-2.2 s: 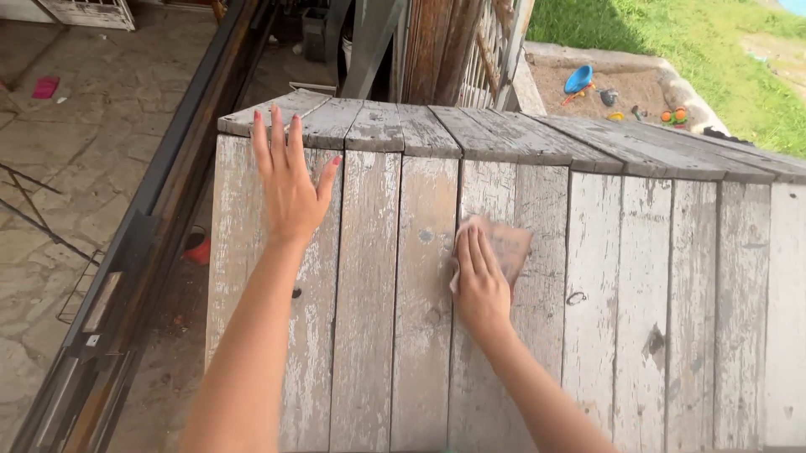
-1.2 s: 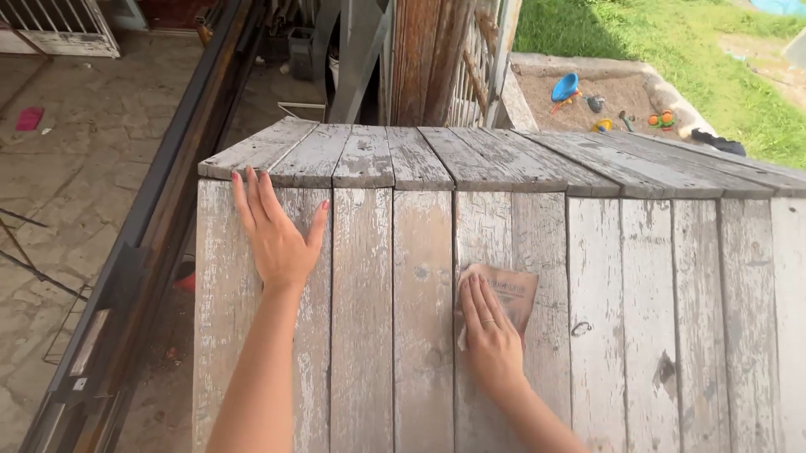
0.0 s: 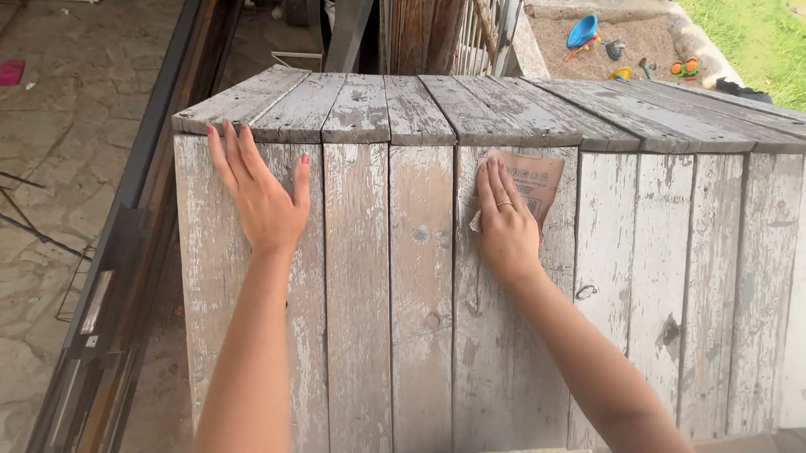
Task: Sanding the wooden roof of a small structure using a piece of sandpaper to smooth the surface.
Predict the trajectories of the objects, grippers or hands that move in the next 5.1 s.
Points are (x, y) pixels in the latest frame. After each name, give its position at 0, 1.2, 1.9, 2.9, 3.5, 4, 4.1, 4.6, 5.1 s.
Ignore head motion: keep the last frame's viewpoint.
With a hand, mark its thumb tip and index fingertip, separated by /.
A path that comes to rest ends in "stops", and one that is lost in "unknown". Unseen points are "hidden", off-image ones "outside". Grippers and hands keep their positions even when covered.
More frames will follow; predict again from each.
red sandpaper sheet with tan backing: (520, 189) (501, 249) (508, 222) (515, 193) (532, 238) (519, 189) (520, 233) (508, 216) (505, 185)
left hand: (304, 154)/(248, 127) (298, 153)/(239, 122) (297, 153)/(232, 121) unknown
right hand: (487, 215)/(480, 184) (486, 280)/(462, 256) (480, 262)/(473, 226) (481, 223)/(490, 188) (492, 231)/(500, 207) (481, 195)/(486, 170) (477, 237)/(480, 211) (469, 233)/(469, 205) (466, 206)/(465, 172)

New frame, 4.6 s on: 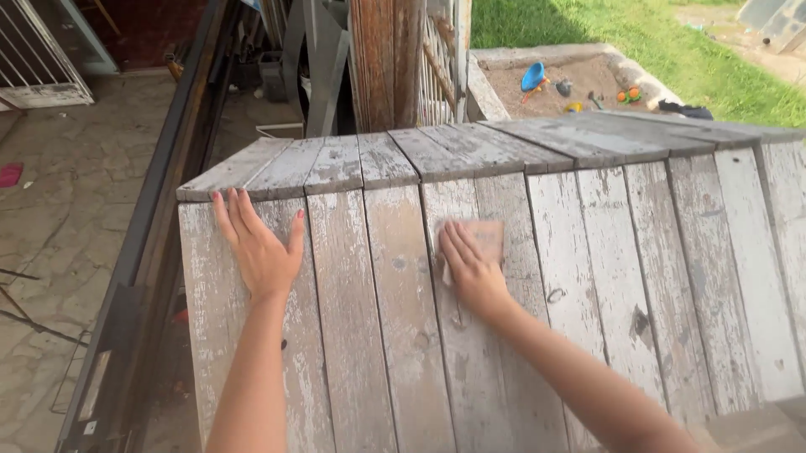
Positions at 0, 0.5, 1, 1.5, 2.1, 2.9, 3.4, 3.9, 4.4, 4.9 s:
red sandpaper sheet with tan backing: (472, 248) (467, 223) (474, 306) (475, 298) (472, 389) (450, 407) (485, 392) (443, 247) (463, 270) (461, 245)
left hand: (303, 223)/(247, 203) (291, 225)/(236, 204) (289, 220)/(236, 201) (297, 235)/(250, 220) (472, 399)/(461, 403) (466, 423)/(449, 405) (474, 428)/(463, 401) (411, 438)/(390, 401) (385, 450)/(358, 409) outside/(357, 414)
right hand: (443, 268)/(438, 244) (438, 246)/(432, 218) (468, 330)/(439, 303) (482, 304)/(467, 288) (489, 384)/(476, 371) (502, 407)/(490, 361) (497, 377)/(490, 383) (410, 270)/(429, 217) (425, 285)/(438, 240) (423, 263)/(442, 221)

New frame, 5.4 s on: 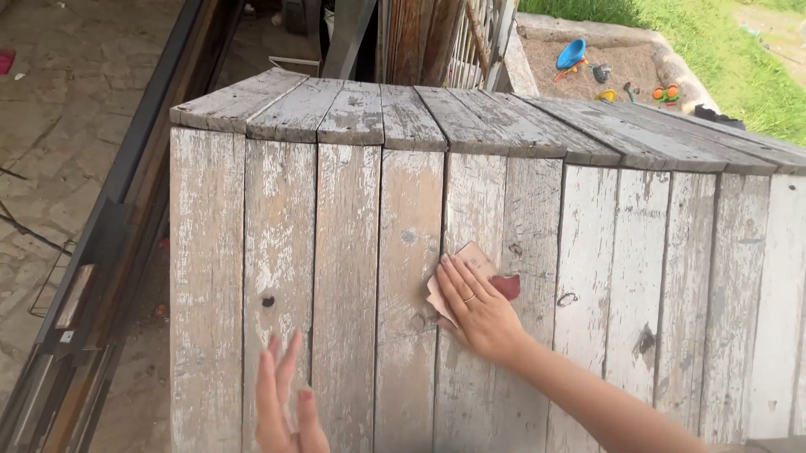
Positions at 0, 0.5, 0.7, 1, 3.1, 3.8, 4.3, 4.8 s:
red sandpaper sheet with tan backing: (471, 282) (473, 251) (474, 292) (488, 236) (480, 209) (503, 300) (498, 216) (502, 306)
left hand: (307, 388)/(269, 345) outside/(343, 417) outside outside outside outside outside outside
right hand: (436, 304)/(438, 254) (450, 297)/(432, 253) (453, 316)/(434, 274) (462, 261)/(459, 221) (468, 237)/(445, 222) (503, 322)/(485, 317) (493, 257)/(468, 248) (503, 327)/(479, 324)

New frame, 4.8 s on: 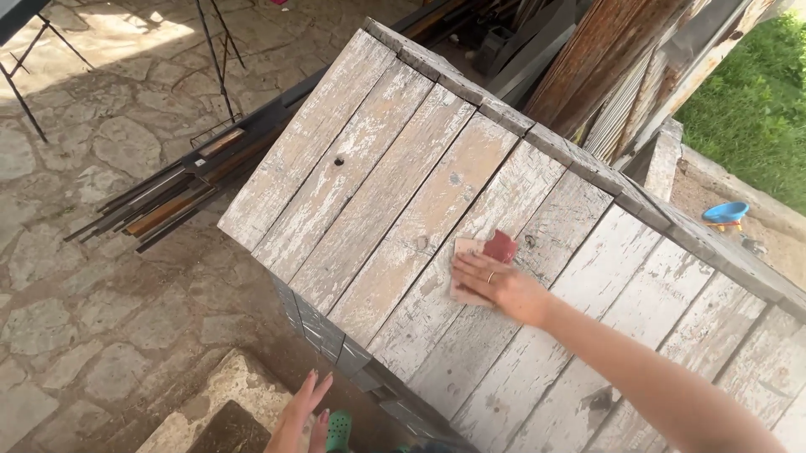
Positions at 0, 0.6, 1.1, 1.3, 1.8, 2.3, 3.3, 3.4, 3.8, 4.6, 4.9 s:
red sandpaper sheet with tan backing: (481, 267) (531, 231) (451, 323) (511, 243) (415, 328) (412, 314) (432, 329) (417, 361) (426, 361) (445, 312) (396, 356)
left hand: (284, 400)/(321, 388) (315, 399)/(329, 383) (334, 430)/(323, 380) (322, 434)/(311, 386) (328, 446)/(317, 397) outside/(323, 415) outside outside outside outside outside
right hand: (473, 286)/(454, 266) (519, 248)/(500, 216) (464, 331)/(436, 316) (492, 269)/(484, 235) (434, 332)/(402, 319) (416, 332)/(387, 312) (447, 341)/(420, 326) (438, 368)/(403, 354) (436, 373)/(404, 363) (429, 347)/(420, 335) (409, 365)/(376, 353)

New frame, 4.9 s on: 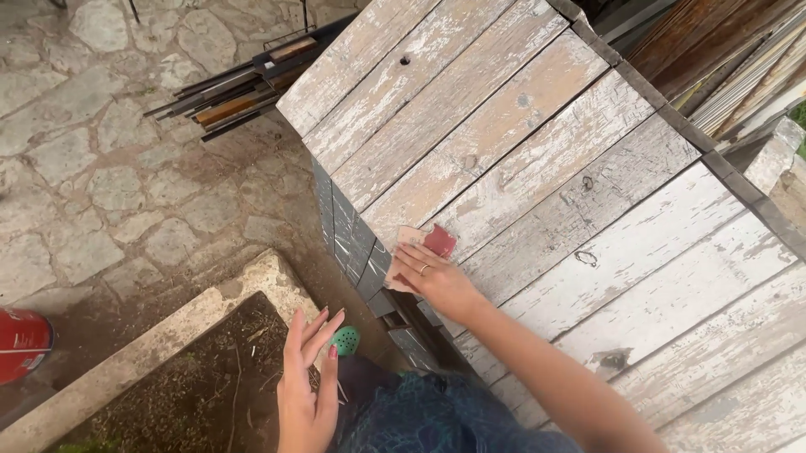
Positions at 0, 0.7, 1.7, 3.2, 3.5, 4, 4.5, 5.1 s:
red sandpaper sheet with tan backing: (419, 255) (425, 246) (533, 198) (472, 203) (477, 207) (403, 299) (441, 282) (404, 289)
left hand: (330, 348)/(298, 301) (315, 302)/(282, 254) (337, 283)/(312, 232) (341, 298)/(321, 248) (349, 309)/(325, 257) (334, 377)/(301, 328) (329, 350)/(298, 304) (397, 330)/(389, 294)
right hand: (429, 268)/(401, 247) (442, 267)/(408, 245) (507, 220)/(499, 194) (478, 232)/(451, 192) (471, 229)/(449, 192) (412, 312)/(384, 292) (439, 306)/(412, 280) (423, 264)/(404, 255)

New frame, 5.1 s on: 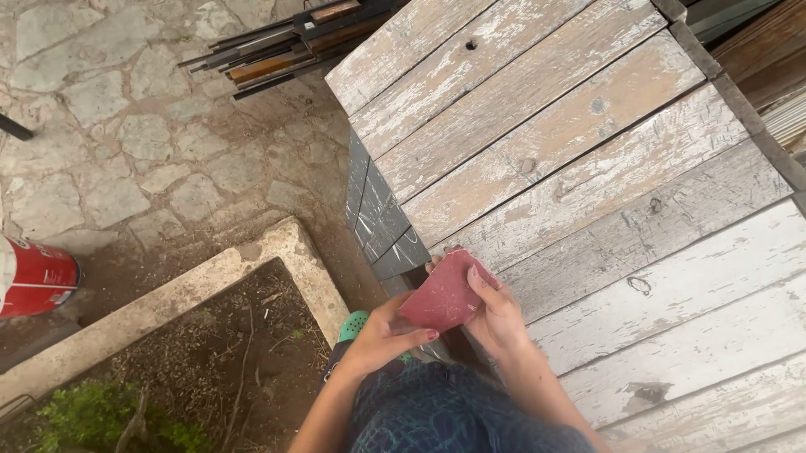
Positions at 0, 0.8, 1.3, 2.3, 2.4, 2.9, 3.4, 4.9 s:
red sandpaper sheet with tan backing: (446, 292) (474, 267) (466, 279) (453, 271) (445, 278) (446, 277) (438, 258) (447, 270)
left hand: (435, 333)/(428, 293) (429, 284)/(441, 292) (378, 272)/(395, 273) (436, 305)/(437, 278) (439, 283)/(435, 269) (436, 269)/(438, 278) (429, 253)/(419, 275) (445, 259)/(425, 282)
right hand: (471, 271)/(449, 256) (460, 279)/(469, 248) (454, 300)/(442, 268) (451, 301)/(441, 262) (427, 305)/(423, 268) (444, 306)/(442, 270) (439, 288)/(436, 252) (453, 288)/(455, 255)

